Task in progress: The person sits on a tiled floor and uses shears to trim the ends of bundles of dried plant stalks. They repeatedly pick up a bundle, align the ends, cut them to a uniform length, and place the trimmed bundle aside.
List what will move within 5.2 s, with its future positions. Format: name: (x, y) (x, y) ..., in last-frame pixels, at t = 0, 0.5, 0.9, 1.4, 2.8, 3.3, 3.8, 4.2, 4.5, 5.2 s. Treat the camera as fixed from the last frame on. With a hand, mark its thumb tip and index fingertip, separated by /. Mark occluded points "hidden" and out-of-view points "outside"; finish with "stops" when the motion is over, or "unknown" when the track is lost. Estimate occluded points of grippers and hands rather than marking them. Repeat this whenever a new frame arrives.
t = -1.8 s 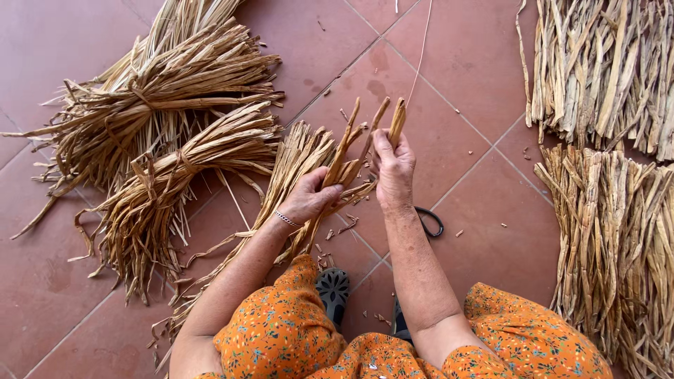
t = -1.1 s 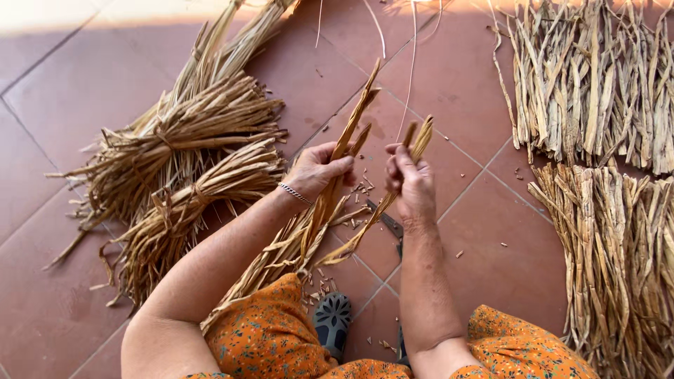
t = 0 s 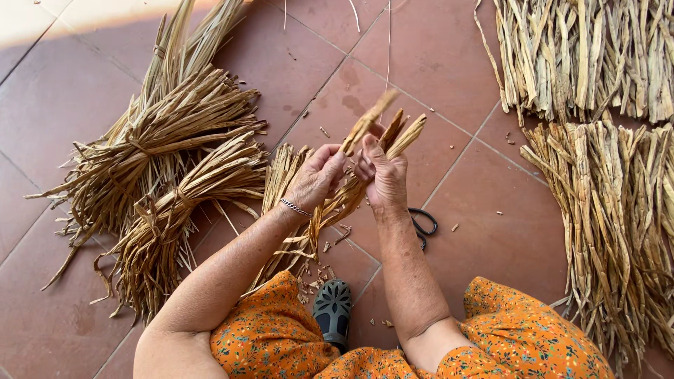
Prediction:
bundle of dried stalks: (363, 163) (365, 168) (362, 174) (445, 173) (333, 187) (335, 184) (332, 188) (322, 192) (317, 197) (303, 202)
left hand: (339, 153)/(350, 155) (344, 163)/(351, 154) (354, 179)/(356, 173) (292, 280)/(297, 270) (303, 192)/(306, 189) (309, 204)/(313, 196) (314, 192)/(318, 188) (326, 200)/(315, 177) (333, 203)/(332, 192) (326, 197)/(324, 197)
right hand: (374, 136)/(369, 130) (372, 139)/(370, 138) (380, 134)/(366, 141) (470, 125)/(453, 141) (331, 166)/(330, 161) (341, 156)/(339, 153) (324, 169)/(323, 164) (324, 165)/(317, 157) (312, 182)/(303, 161) (292, 150)/(283, 131)

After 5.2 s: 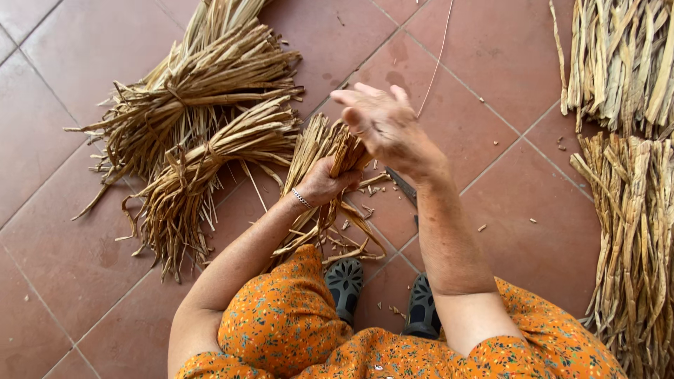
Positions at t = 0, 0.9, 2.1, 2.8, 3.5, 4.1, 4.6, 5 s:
bundle of dried stalks: (337, 179) (297, 169) (328, 180) (330, 179) (345, 137) (231, 92) (269, 123) (249, 97)
left hand: (361, 176)/(359, 176) (315, 163)/(305, 163) (346, 169)/(350, 164) (349, 171)/(354, 163) (368, 129)/(369, 133) (181, 28)/(191, 46) (175, 95)/(196, 99) (199, 62)/(223, 68)
right hand: (346, 119)/(333, 100) (356, 187)/(357, 196) (352, 177)/(347, 177) (371, 153)/(368, 157) (384, 151)/(383, 99) (345, 153)/(357, 146) (419, 128)/(405, 119) (443, 120)/(440, 122)

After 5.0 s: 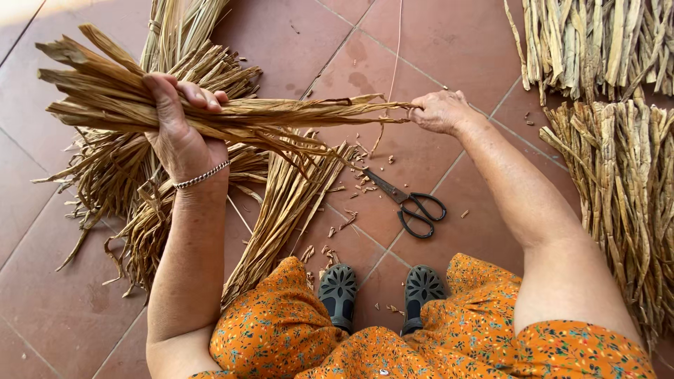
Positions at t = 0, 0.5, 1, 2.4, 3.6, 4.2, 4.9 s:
black metal shears: (405, 201) (405, 201) (405, 201) (405, 201) (418, 177) (425, 175) (449, 180)
bundle of dried stalks: (211, 114) (198, 92) (214, 129) (317, 156) (318, 156) (324, 160) (320, 154)
left hand: (146, 85)/(174, 88) (175, 38)/(191, 50) (140, 105)/(163, 105) (322, 152)/(329, 145) (329, 161)/(327, 154) (335, 166)/(334, 153) (329, 159)/(331, 151)
right hand: (414, 112)/(412, 113) (397, 131)/(397, 74) (341, 148)/(343, 140) (414, 210)/(421, 194) (398, 194)/(411, 165) (399, 201)/(421, 161) (421, 195)/(423, 169)

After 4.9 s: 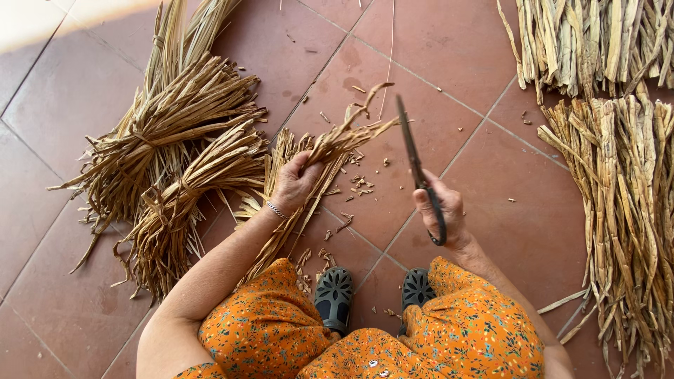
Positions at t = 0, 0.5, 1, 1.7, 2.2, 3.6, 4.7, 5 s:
black metal shears: (418, 174) (408, 196) (385, 189) (384, 191) (386, 191) (404, 182) (375, 201) (372, 198)
bundle of dried stalks: (313, 160) (302, 164) (307, 167) (305, 167) (302, 171) (292, 166) stops
left hand: (321, 165)/(324, 156) (310, 163)/(312, 163) (317, 167)/(320, 167) (311, 164)/(312, 162) (313, 168)/(311, 165) (295, 164)/(299, 161) (297, 163)/(302, 165) (301, 166)/(303, 170)
right hand: (411, 194)/(414, 169) (405, 218)/(410, 180) (379, 214)/(392, 174) (379, 211)/(388, 180) (381, 215)/(391, 179) (419, 189)/(394, 186) (371, 228)/(378, 186) (367, 224)/(376, 185)

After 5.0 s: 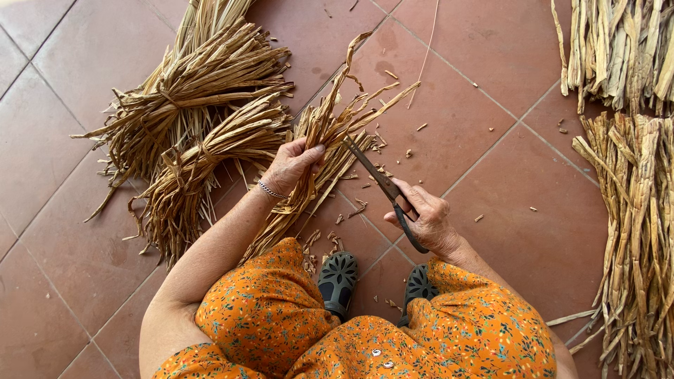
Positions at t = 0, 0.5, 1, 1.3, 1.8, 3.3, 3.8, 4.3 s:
black metal shears: (390, 191) (391, 187) (412, 187) (411, 194) (390, 211) stops
bundle of dried stalks: (313, 147) (317, 155) (311, 144) (288, 93) (267, 124) hidden hidden hidden
handful of dried stalks: hidden hidden hidden hidden hidden outside outside (647, 225)
left hand: (320, 148)/(322, 153) (328, 157)/(329, 158) (320, 147)/(322, 146) (292, 112)/(296, 107) (274, 110)/(278, 110) (365, 197)/(371, 190) (354, 197)/(358, 190) (355, 201)/(359, 194)
right hand: (382, 216)/(396, 177) (383, 213)/(398, 176) (401, 202)/(413, 181) (410, 210)/(420, 190) (370, 223)/(375, 199) (550, 227)/(539, 221) (593, 203)/outside (601, 200)/(604, 191)

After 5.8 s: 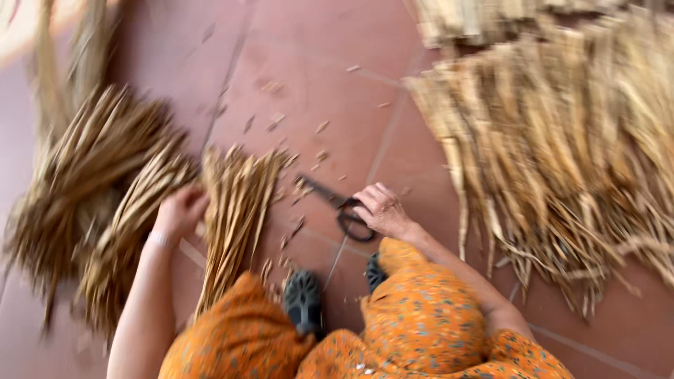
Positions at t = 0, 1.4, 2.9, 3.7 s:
black metal shears: (340, 204) (289, 266) stops
bundle of dried stalks: hidden (181, 215) (217, 225) (211, 221)
left hand: (207, 199)/(203, 192) (191, 221)/(193, 215) (224, 223)/(225, 206) (214, 219)/(217, 206)
right hand: (358, 209)/(359, 197) (318, 217)/(315, 204) (222, 154)/(218, 160) (206, 207)/(207, 198)

